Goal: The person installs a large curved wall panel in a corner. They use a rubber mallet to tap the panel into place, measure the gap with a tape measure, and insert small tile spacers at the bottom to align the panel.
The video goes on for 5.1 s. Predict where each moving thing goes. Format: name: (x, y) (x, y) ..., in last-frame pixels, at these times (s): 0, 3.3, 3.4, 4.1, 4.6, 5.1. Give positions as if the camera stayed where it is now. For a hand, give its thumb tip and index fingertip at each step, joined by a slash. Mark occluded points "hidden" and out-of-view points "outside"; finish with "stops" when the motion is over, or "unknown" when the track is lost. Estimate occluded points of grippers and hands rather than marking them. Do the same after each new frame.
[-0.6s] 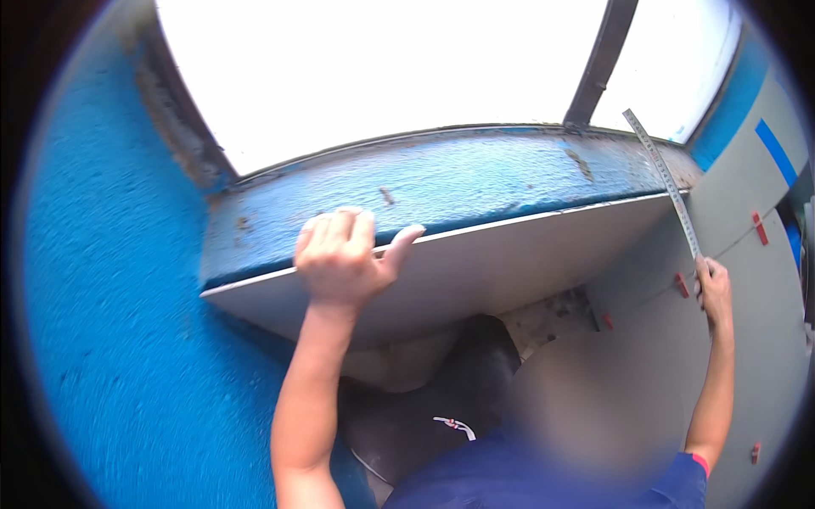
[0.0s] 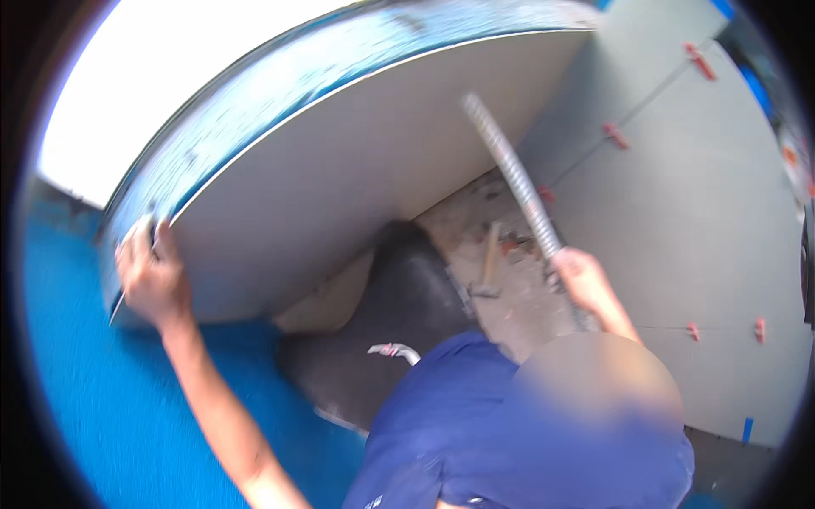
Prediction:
metal measuring tape strip: (532, 210) (511, 248) stops
white rubber mallet: hidden (589, 152) (547, 176) (409, 248) (406, 263) (375, 273)
left hand: (164, 224)/(145, 221) (161, 234)/(150, 229) (148, 223)/(137, 219) (222, 286)/(205, 309) (261, 304)/(255, 289) (263, 299)/(259, 281)
right hand: (553, 260)/(551, 272) (635, 189)/(631, 202) (570, 240)/(581, 253) (433, 238)/(438, 229) (432, 245)/(434, 236) (400, 260)/(409, 243)

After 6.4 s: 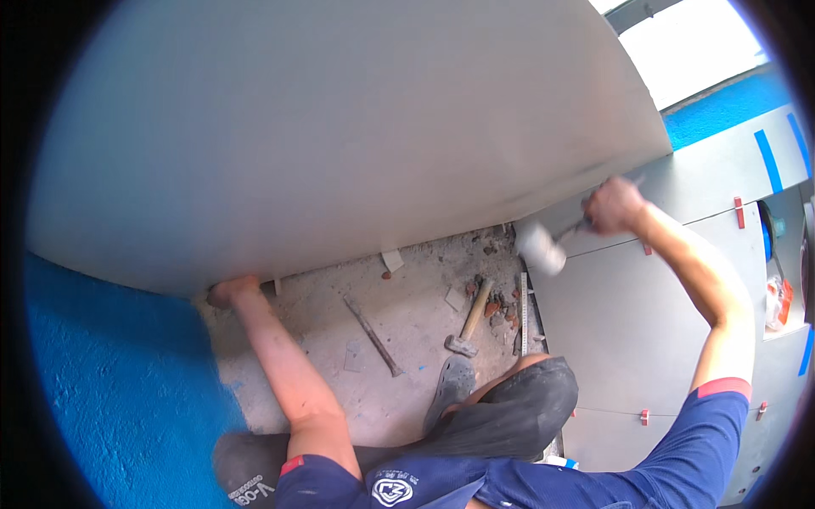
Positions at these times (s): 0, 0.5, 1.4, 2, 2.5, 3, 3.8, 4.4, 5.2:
white rubber mallet: (553, 242) (575, 239) (582, 233) (590, 231) (580, 249) (500, 314) (401, 240) (431, 234) (455, 250)
right hand: (583, 242)/(602, 225) (598, 232)/(614, 219) (611, 230)/(629, 213) (624, 237)/(639, 224) (616, 230)/(637, 208) (553, 275)/(565, 228) (461, 238)/(498, 214) (462, 234)/(504, 203) (487, 246)/(519, 209)

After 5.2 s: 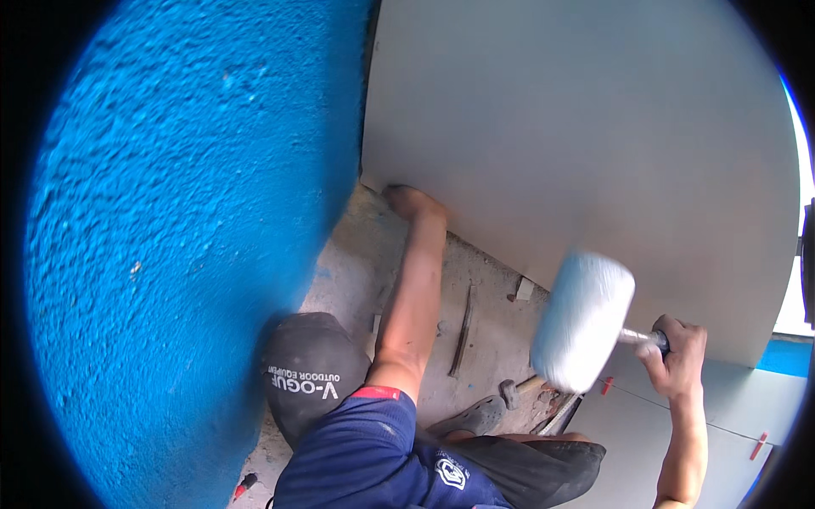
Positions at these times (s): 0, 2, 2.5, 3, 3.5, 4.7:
white rubber mallet: (606, 330) (662, 389) (676, 377) (695, 372) (667, 362) (530, 334)
left hand: (392, 183)/(405, 173) (376, 165)/(391, 158) (379, 165)/(393, 159) (379, 169)/(394, 162) (373, 165)/(388, 157) (386, 164)/(401, 143)
right hand: (637, 344)/(660, 335) (668, 390)/(684, 389) (676, 377)/(690, 382) (683, 389)/(699, 392) (665, 369)/(684, 371) (534, 364)/(543, 379)

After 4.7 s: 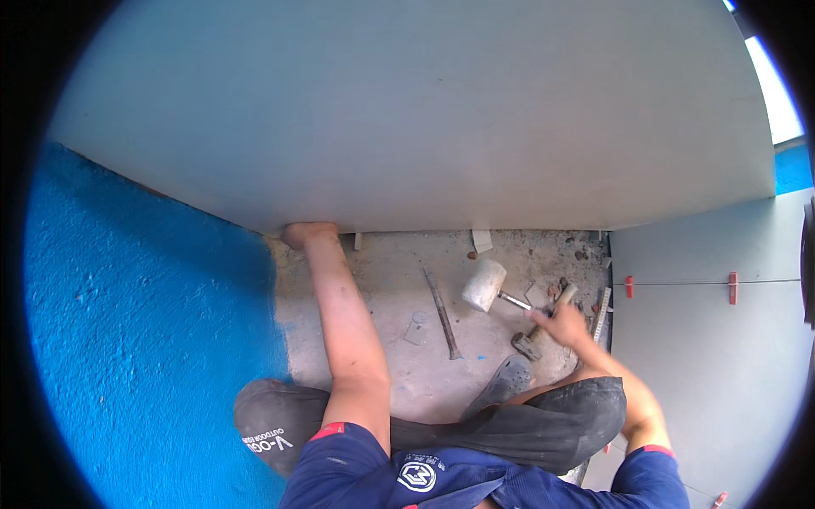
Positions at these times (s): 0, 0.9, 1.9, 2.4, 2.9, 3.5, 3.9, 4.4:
metal measuring tape strip: (600, 318) (600, 318) (600, 318) (600, 318) (600, 318) (600, 318) (600, 318) (559, 361)
left hand: (281, 213)/(286, 186) (290, 269)/(274, 273) unknown
right hand: (530, 314)/(552, 322) (563, 265)/(570, 270) (773, 170)/(777, 161) unknown

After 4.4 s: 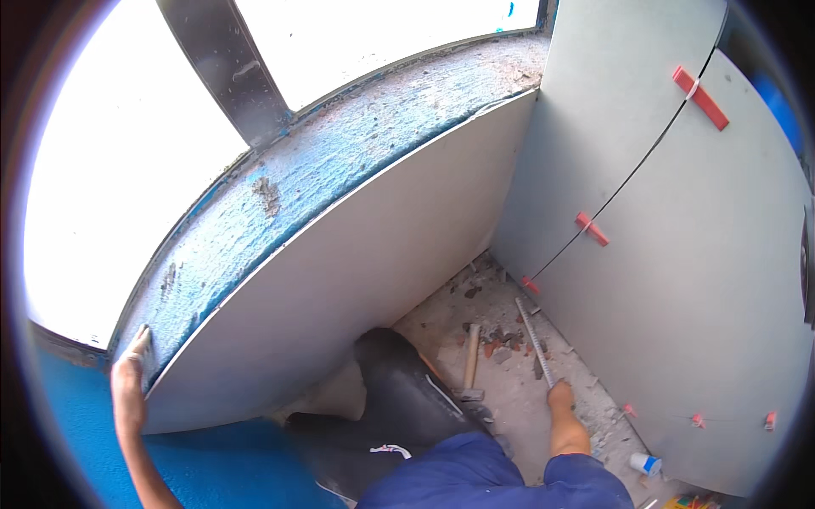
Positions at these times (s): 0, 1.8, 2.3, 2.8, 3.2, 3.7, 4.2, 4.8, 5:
metal measuring tape strip: (545, 366) (681, 205) (678, 205) (683, 192) (593, 226) (218, 501) outside (196, 496) (197, 497)
right hand: (553, 388)/(559, 384) (625, 144)/(646, 159) (624, 144)/(644, 162) (621, 138)/(635, 144) (619, 246)/(621, 278) (286, 493)/(310, 503) (398, 484)/(408, 482) (380, 485)/(380, 471) (376, 487)/(376, 473)

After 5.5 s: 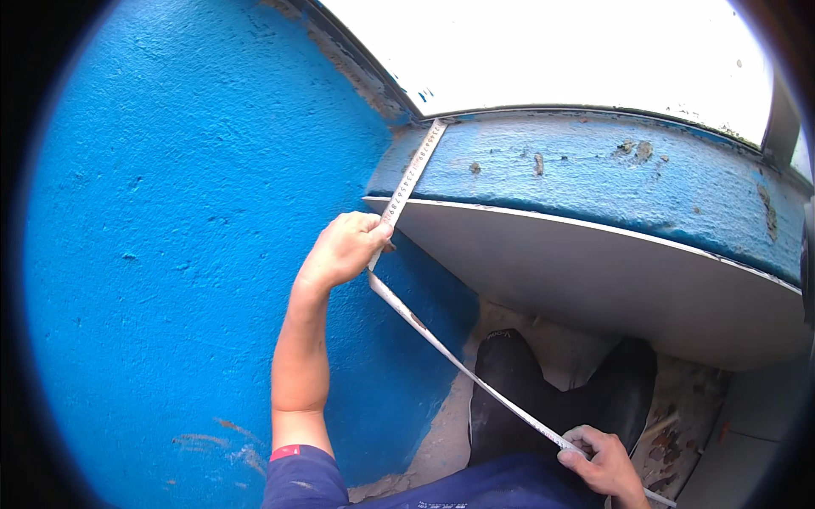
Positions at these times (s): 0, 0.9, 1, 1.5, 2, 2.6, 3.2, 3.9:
metal measuring tape strip: (418, 326) (419, 324) (413, 326) (493, 421) (716, 479) outside (635, 507) (635, 507)
left hand: (391, 227)/(384, 247) (393, 229)/(389, 246) (389, 232)/(385, 248) (317, 226)/(355, 233) (645, 289)/(633, 190) (692, 271)/(673, 182) (685, 260)/(667, 174) (714, 281)/(671, 178)
right hand: (559, 457)/(566, 445) (565, 454)/(567, 448) (560, 455)/(562, 449) (532, 476)/(529, 470) outside outside (613, 454)/(621, 451) (579, 413)/(585, 414)

